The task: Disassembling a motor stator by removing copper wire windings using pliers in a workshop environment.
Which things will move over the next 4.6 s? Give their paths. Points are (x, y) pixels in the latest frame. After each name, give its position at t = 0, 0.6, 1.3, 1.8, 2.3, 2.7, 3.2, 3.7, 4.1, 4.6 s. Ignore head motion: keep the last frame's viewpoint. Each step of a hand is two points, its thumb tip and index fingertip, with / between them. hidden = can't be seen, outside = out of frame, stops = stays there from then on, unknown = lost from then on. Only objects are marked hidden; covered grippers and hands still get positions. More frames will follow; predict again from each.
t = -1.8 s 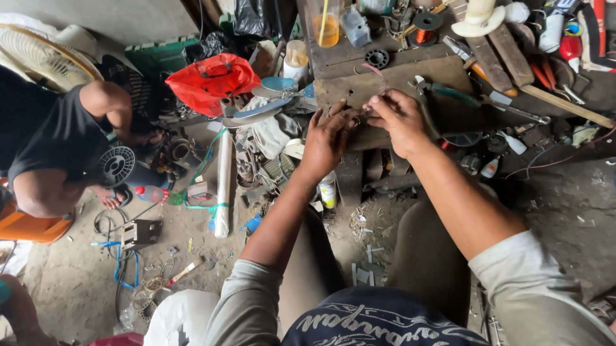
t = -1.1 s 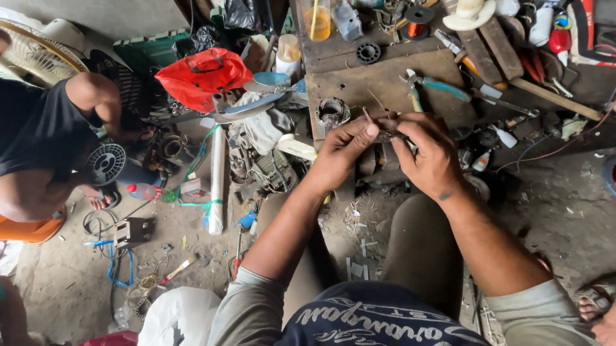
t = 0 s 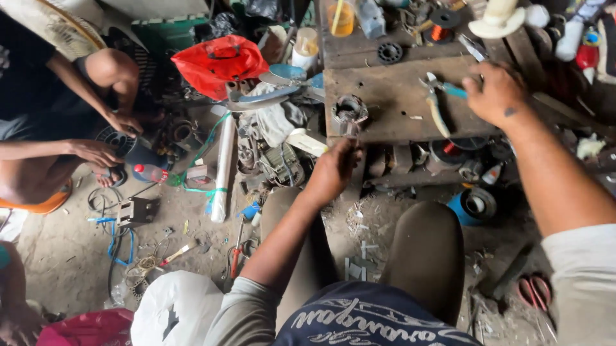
bundle of copper wire: (350, 135) (364, 131) (363, 146) (363, 152) (362, 157) (347, 156) (346, 113) (340, 120) (344, 129) (342, 133)
orange-handled pliers: (484, 60) (514, 42) (395, 165) (390, 169) (384, 163) (379, 161) (388, 162) (388, 151) (363, 125) (357, 126)
left hand: (358, 156)/(357, 144) (362, 146)/(359, 143) (359, 158)/(372, 162) (361, 164)/(364, 166) (360, 163)/(365, 161) (344, 157)/(345, 152) (344, 126)/(345, 117) (339, 129)/(335, 129) (343, 136)/(337, 139) (340, 134)/(337, 140)
right hand: (472, 83)/(470, 75) (526, 68)/(534, 69) (399, 192)/(399, 180) (390, 188)/(395, 180) (381, 183)/(384, 179) (387, 184)/(387, 167) (398, 179)/(393, 175) (404, 174)/(399, 167) (377, 147)/(383, 139) (376, 145)/(381, 138)

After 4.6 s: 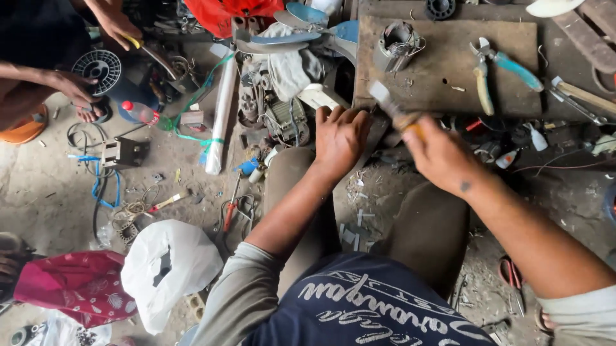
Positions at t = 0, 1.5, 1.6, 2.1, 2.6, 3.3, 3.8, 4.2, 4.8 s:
bundle of copper wire: (371, 113) (371, 137) (371, 140) (362, 141) (374, 142) stops
orange-handled pliers: (402, 117) (538, 56) stops
left hand: (369, 115)/(363, 121) (364, 140)/(374, 144) (362, 142)/(374, 150) (353, 140)/(366, 150) (364, 146)/(375, 147) (355, 136)/(368, 134) (364, 144)/(369, 131) (366, 146)/(371, 135) (361, 142)/(368, 128)
right hand: (409, 132)/(414, 122) (390, 148)/(393, 141) (389, 150)/(393, 142) (393, 139)/(390, 131) (380, 135)/(382, 129) (388, 136)/(385, 137) (387, 138)/(382, 134) (388, 135)/(388, 133) (397, 136)/(397, 135)

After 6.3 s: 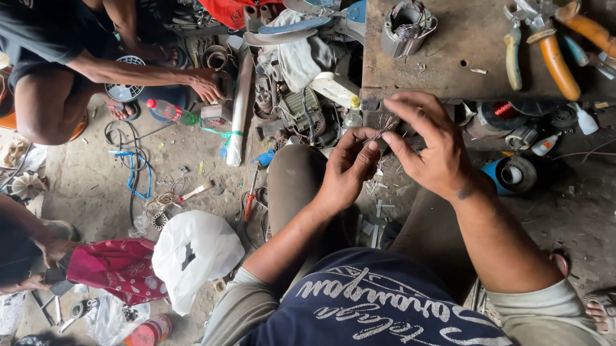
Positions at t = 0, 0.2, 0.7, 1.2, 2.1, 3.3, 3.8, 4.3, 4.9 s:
left hand: (373, 143)/(379, 136) (371, 142)/(376, 135) (374, 144)/(380, 135) (363, 140)/(369, 136) (365, 144)/(377, 144) (376, 147)/(381, 143) (364, 141)/(366, 132) (370, 140)/(374, 135) (363, 138)/(374, 134)
right hand: (387, 130)/(379, 108) (385, 132)/(380, 122) (383, 132)/(380, 113) (386, 148)/(390, 137) (389, 129)/(378, 119) (382, 134)/(379, 127) (390, 136)/(388, 133) (387, 125)/(385, 124) (390, 121)/(385, 121)

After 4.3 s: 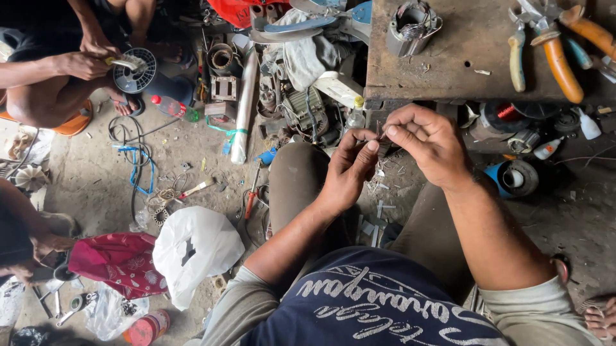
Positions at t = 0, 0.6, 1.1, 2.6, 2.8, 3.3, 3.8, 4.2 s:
right hand: (389, 130)/(387, 128) (392, 126)/(387, 125) (395, 134)/(390, 125) (377, 134)/(379, 140) (382, 135)/(384, 139) (386, 136)/(388, 133) (389, 134)/(390, 130) (385, 137)/(387, 134)

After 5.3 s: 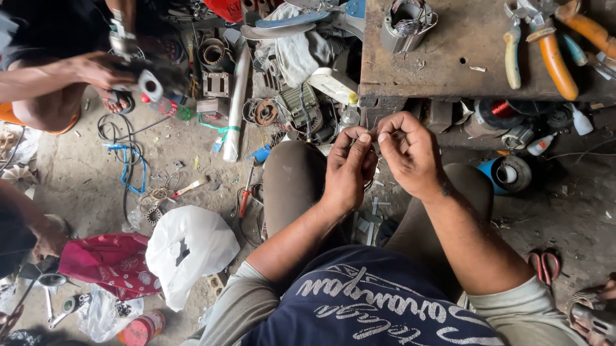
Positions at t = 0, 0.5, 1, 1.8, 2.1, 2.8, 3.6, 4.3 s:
metal motor stator: (407, 24) (407, 24) (407, 24) (407, 24) (407, 24) (407, 24) (400, 11) (411, 33)
bundle of copper wire: (372, 138) (369, 140) (377, 139) (382, 154) (392, 158) (527, 172) hidden hidden
teal-handled cutting pliers: (521, 31) (521, 31) (521, 31) (521, 31) (521, 31) (521, 31) (521, 31) (531, 8)
left hand: (362, 135)/(367, 134) (361, 134)/(370, 134) (373, 141)/(376, 141) (379, 153)/(383, 155) (384, 149)/(386, 151) (407, 160)/(403, 138) (413, 49)/outside (409, 64)/(402, 3)
right hand: (381, 135)/(382, 137) (375, 135)/(376, 131) (381, 138)/(383, 134) (389, 168)/(381, 144) (396, 167)/(388, 148) (538, 179)/(542, 178) outside (533, 32)/(551, 21)

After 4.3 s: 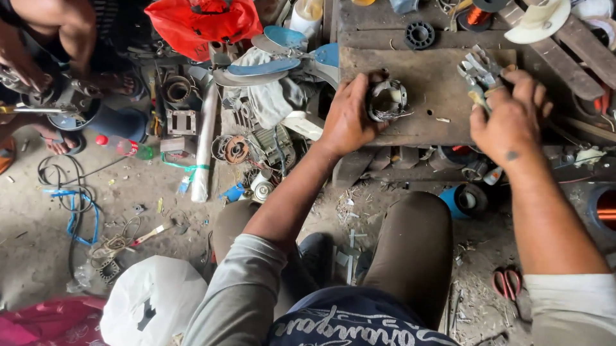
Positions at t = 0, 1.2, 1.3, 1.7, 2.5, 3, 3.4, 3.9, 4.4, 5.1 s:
metal motor stator: (386, 100) (375, 106) (374, 108) (370, 106) (384, 103) (378, 108) (378, 106) (373, 105) (371, 106) (370, 101)
teal-handled cutting pliers: (477, 88) (383, 139) (380, 137) (390, 136) (404, 129) (404, 131) (404, 130) (387, 133) (400, 117) (381, 125)
left hand: (385, 125)/(380, 77) (376, 87)/(378, 90) (378, 88)/(378, 91) (374, 82)/(375, 85) (394, 87)/(391, 92) (400, 75)/(401, 80) (381, 70)/(384, 72) (368, 69)/(376, 74) (373, 65)/(377, 68) (346, 52)/(355, 51)
right hand: (480, 107)/(493, 100) (400, 158)/(377, 159) (397, 154)/(374, 156) (398, 157)/(390, 148) (415, 149)/(424, 140) (407, 148)/(419, 153) (403, 148)/(414, 158) (393, 149)/(397, 160) (400, 136)/(412, 129) (380, 136)/(387, 150)

